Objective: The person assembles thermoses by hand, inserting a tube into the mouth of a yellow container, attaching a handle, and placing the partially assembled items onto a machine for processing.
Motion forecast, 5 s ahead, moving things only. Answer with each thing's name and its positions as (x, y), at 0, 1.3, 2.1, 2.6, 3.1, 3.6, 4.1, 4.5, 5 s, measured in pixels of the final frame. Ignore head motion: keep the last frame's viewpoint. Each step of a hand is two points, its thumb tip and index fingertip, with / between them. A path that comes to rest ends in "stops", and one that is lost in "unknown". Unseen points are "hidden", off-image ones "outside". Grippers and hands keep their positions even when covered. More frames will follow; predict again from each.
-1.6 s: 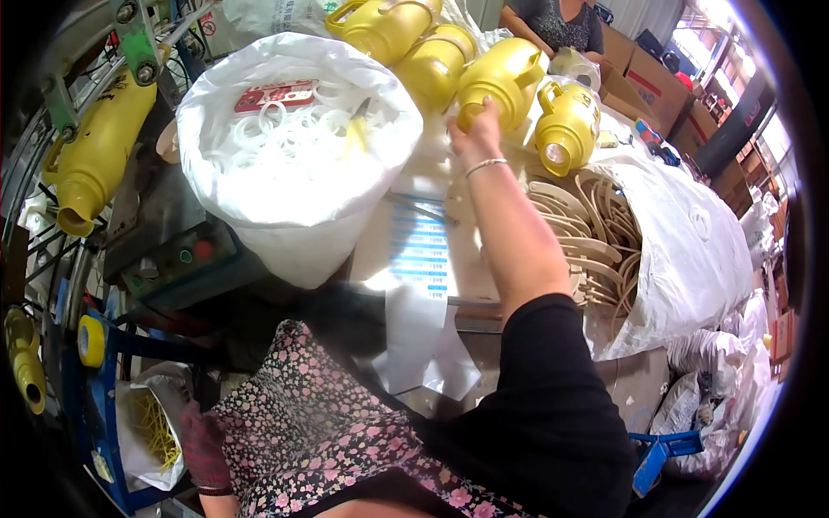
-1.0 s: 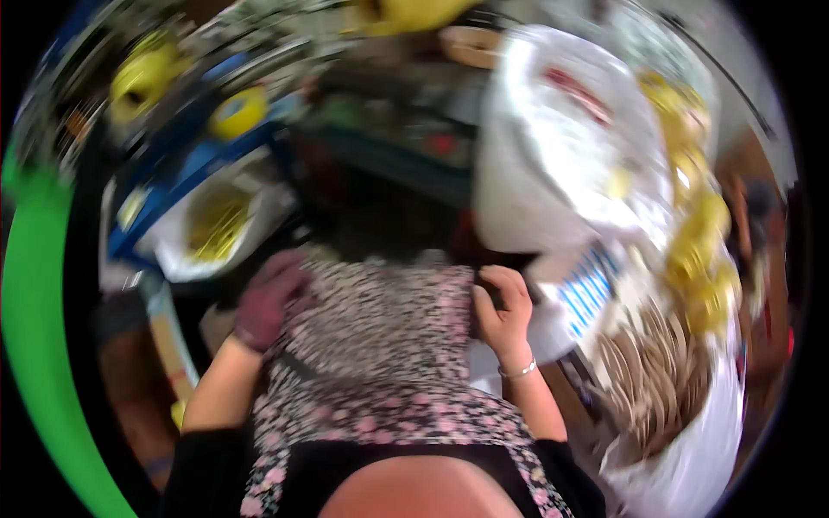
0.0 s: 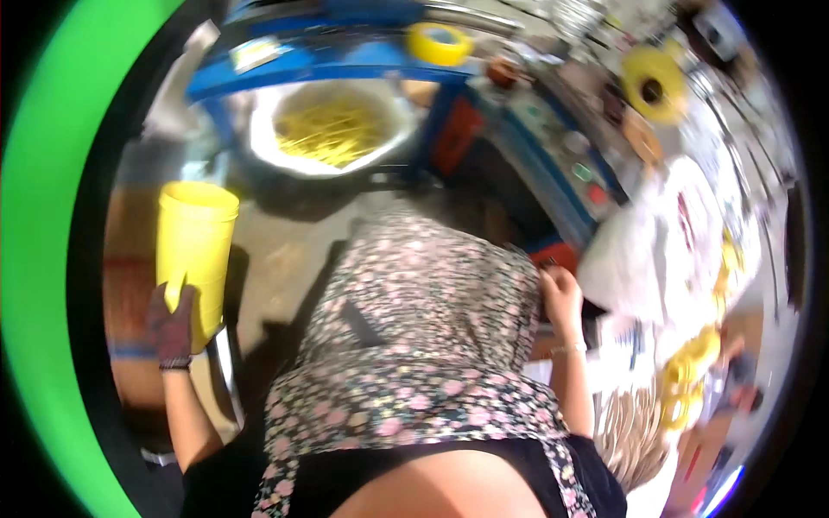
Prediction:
yellow thermos shell: (194, 259) (518, 221) (587, 231) (595, 242) (435, 69) (338, 293) (328, 260) (339, 217) (393, 239)
small knife with pale yellow handle: (678, 281) (678, 281) (678, 281) (678, 281) (678, 281) (678, 281) (678, 281) (674, 285) (689, 235)
blue and white barcode sticker: hidden (595, 366) (601, 319) (578, 258) hidden hidden hidden hidden hidden
left hand: (185, 293)/(168, 285) (447, 174)/(481, 158) (525, 262)/(553, 215) (532, 343)/(562, 280) (314, 112)/(318, 82) (278, 251)/(300, 207) (279, 211)/(288, 186) (248, 199)/(263, 161) (332, 192)/(344, 156)
right hand: (541, 276)/(544, 279) (592, 369)/(597, 368) (600, 330)/(605, 320) (590, 263)/(579, 255) (570, 264)/(575, 253) (402, 357)/(410, 319) (423, 315)/(440, 281) (675, 278)/(680, 277) (695, 272)/(699, 253)

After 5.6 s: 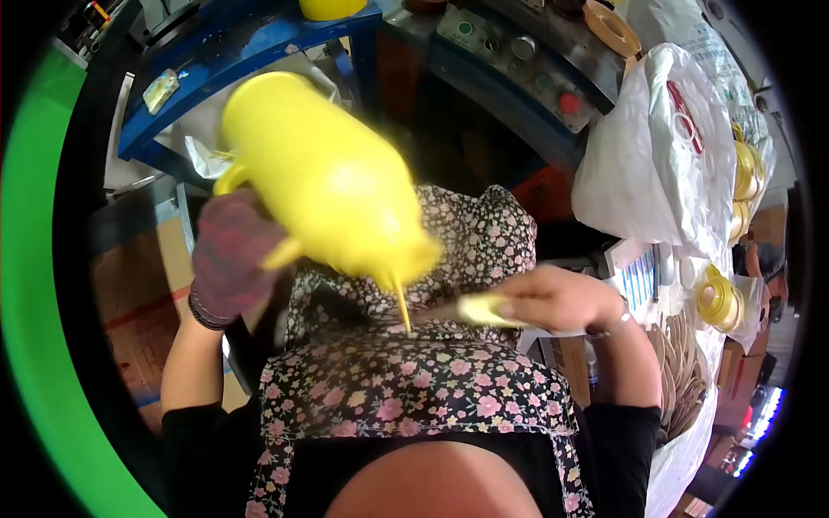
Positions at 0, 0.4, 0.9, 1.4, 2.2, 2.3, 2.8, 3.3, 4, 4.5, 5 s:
yellow thermos shell: (326, 179) (261, 111) (282, 134) (288, 126) (264, 105) (344, 168) (659, 319) (585, 332) (557, 366) (547, 127) outside
yellow thermos shell: outside outside outside outside outside outside outside outside outside outside (110, 78)
small knife with pale yellow handle: (473, 310) (526, 191) (408, 147) (391, 135) hidden hidden hidden (704, 219) stops
white silicone ring: hidden hidden hidden hidden hidden hidden (701, 145) (597, 317) hidden hidden hidden
left hand: (278, 246)/(278, 220) (221, 188)/(198, 160) (232, 190)/(220, 161) (235, 176)/(225, 148) (134, 197)/(146, 153) (186, 204)/(214, 161) (480, 353)/(575, 233) (495, 372)/(566, 298) (524, 405)/(540, 363) outside (70, 208)/(60, 198)
right hand: (507, 291)/(492, 278) (545, 223)/(544, 187) (473, 165)/(451, 148) (446, 157)/(427, 132) (685, 140)/(680, 120) (677, 131)/(671, 115) (688, 152)/(693, 152) (617, 352)/(629, 336) (587, 356)/(572, 347) (723, 214)/(715, 181) (509, 13)/(488, 14)

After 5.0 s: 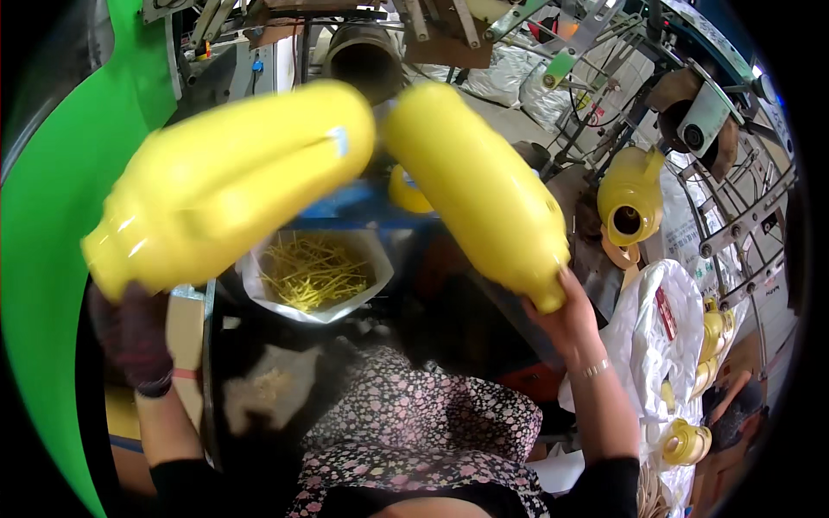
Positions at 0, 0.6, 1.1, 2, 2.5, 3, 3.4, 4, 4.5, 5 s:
yellow thermos shell: (479, 194) (345, 67) (402, 114) stops
yellow thermos shell: (231, 184) (249, 332) (528, 363) (610, 368) (633, 195) stops
yellow thermos shell: (631, 197) (631, 197) (631, 197) (464, 238) (441, 428) (415, 412) (480, 444) (514, 429) (518, 426) (577, 465)
curved beige carry handle: hidden hidden hidden hidden hidden hidden hidden (655, 482) (650, 472) (616, 311)
left hand: (143, 286)/(132, 263) (161, 361)/(165, 344) (391, 388)/(429, 355) (318, 249)/(321, 217) (333, 417)/(325, 380) (321, 393)/(344, 341) (451, 428)/(471, 391) (513, 391)/(523, 363) (503, 385)/(535, 359) (538, 469)/(566, 459)
right hand: (562, 271)/(544, 260) (375, 79)/(361, 94) (539, 381)/(636, 280) (615, 464)/(602, 442) (627, 232)/(602, 211) (557, 386)/(549, 383) (638, 509)/(642, 506) (666, 489)/(670, 481) (669, 484)/(674, 476) (652, 391)/(643, 393)

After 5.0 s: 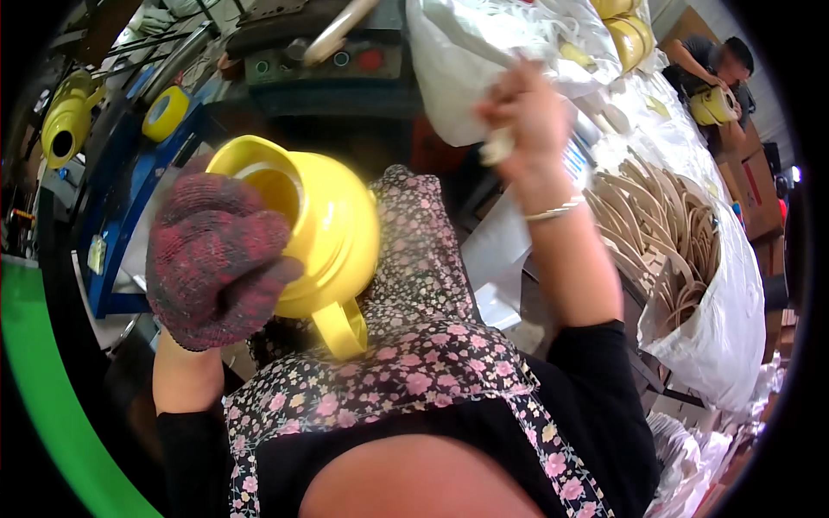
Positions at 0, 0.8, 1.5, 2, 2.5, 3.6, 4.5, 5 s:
yellow thermos shell: (308, 233) (230, 236) (179, 305) (235, 258) (722, 132) (727, 172) stops
curved beige carry handle: (352, 16) (213, 76) (210, 128) hidden hidden hidden hidden hidden
left hand: (292, 268)/(281, 234) (225, 236)/(204, 188) (239, 171)/(253, 163) (289, 214)/(289, 203) (227, 206)/(224, 191) (282, 219)/(275, 203) (237, 254)/(231, 246) (236, 443)/(237, 445)
right hand: (522, 59)/(514, 70) (302, 125)/(296, 120) (294, 315)/(279, 156) (432, 198)/(467, 92) (707, 178)/(706, 175) (653, 213)/(669, 194) (564, 191)/(578, 166) (416, 177)/(418, 160)

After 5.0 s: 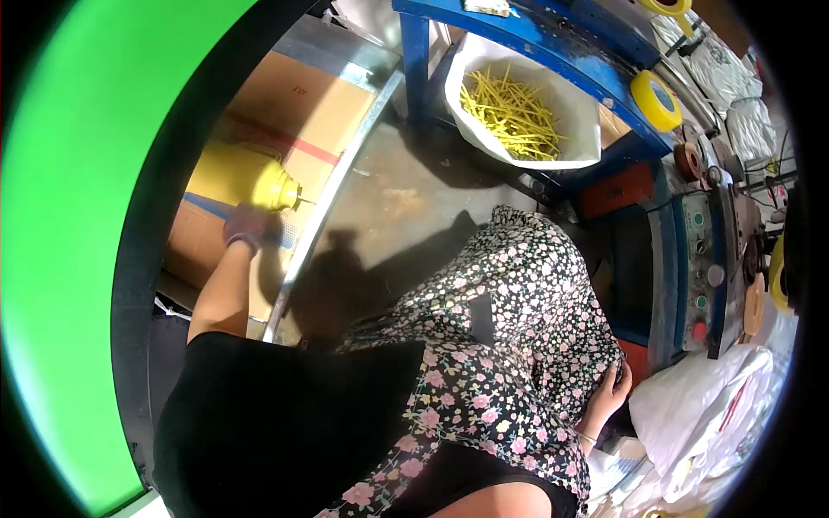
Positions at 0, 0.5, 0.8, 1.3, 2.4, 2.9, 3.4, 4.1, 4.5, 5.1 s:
yellow thermos shell: (241, 177) (255, 148) (308, 168) (348, 144) (705, 352) (721, 396) (767, 289) (660, 417) (630, 321) (676, 327)
blue and white barcode sticker: hidden hidden hidden hidden (657, 453) (679, 399) hidden hidden hidden hidden
left hand: (269, 216)/(264, 215) (306, 161)/(301, 151) (299, 163)/(290, 145) (319, 103)/(306, 87) (699, 342)/(733, 292) (659, 432)/(708, 410) (680, 339)/(710, 289) (534, 277)/(554, 229) (528, 206)/(554, 165) (535, 256)/(571, 239)
right hand: (614, 366)/(623, 360) (619, 366)/(624, 364) (627, 379)/(625, 381) (613, 363)/(619, 360) (650, 456)/(652, 452) (682, 408)/(680, 397) (647, 378)/(648, 381) (564, 434)/(604, 398) (605, 399)/(630, 371) (699, 459)/(697, 460)

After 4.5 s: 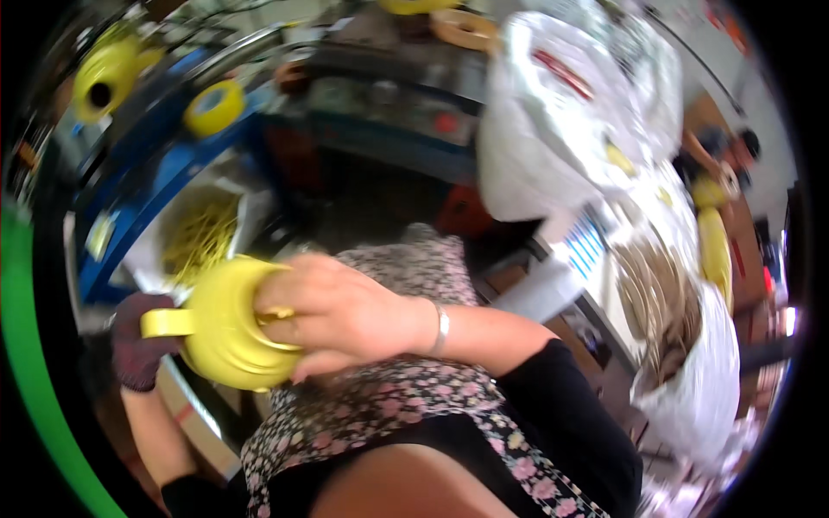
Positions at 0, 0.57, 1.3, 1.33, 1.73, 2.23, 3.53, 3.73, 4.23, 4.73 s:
yellow thermos shell: (240, 324) (260, 271) (279, 281) (279, 281) (262, 285) (193, 230) (352, 320) (377, 328) (388, 317) (401, 342)
small knife with pale yellow handle: (619, 158) (612, 144) (406, 308) (403, 312) (374, 297) (386, 251) (596, 147) stops
white silicone ring: hidden hidden hidden hidden hidden hidden (455, 215) (461, 257) (389, 322) hidden
left hand: (176, 345)/(167, 304) (235, 334)/(214, 314) (282, 349)/(272, 336) (281, 352)/(273, 338) (262, 349)/(250, 332) (165, 295)/(145, 280) (352, 392)/(333, 278) (389, 383)/(392, 275) (371, 383)/(387, 328) (371, 391)/(383, 353)
right hand: (310, 368)/(303, 326) (624, 140)/(626, 142) (423, 302)/(427, 301) (413, 309)/(422, 311) (395, 309)/(390, 299) (408, 275)/(401, 260) (518, 189)/(505, 156) (504, 235)/(472, 220) (449, 340)/(424, 320) (454, 344)/(446, 331)

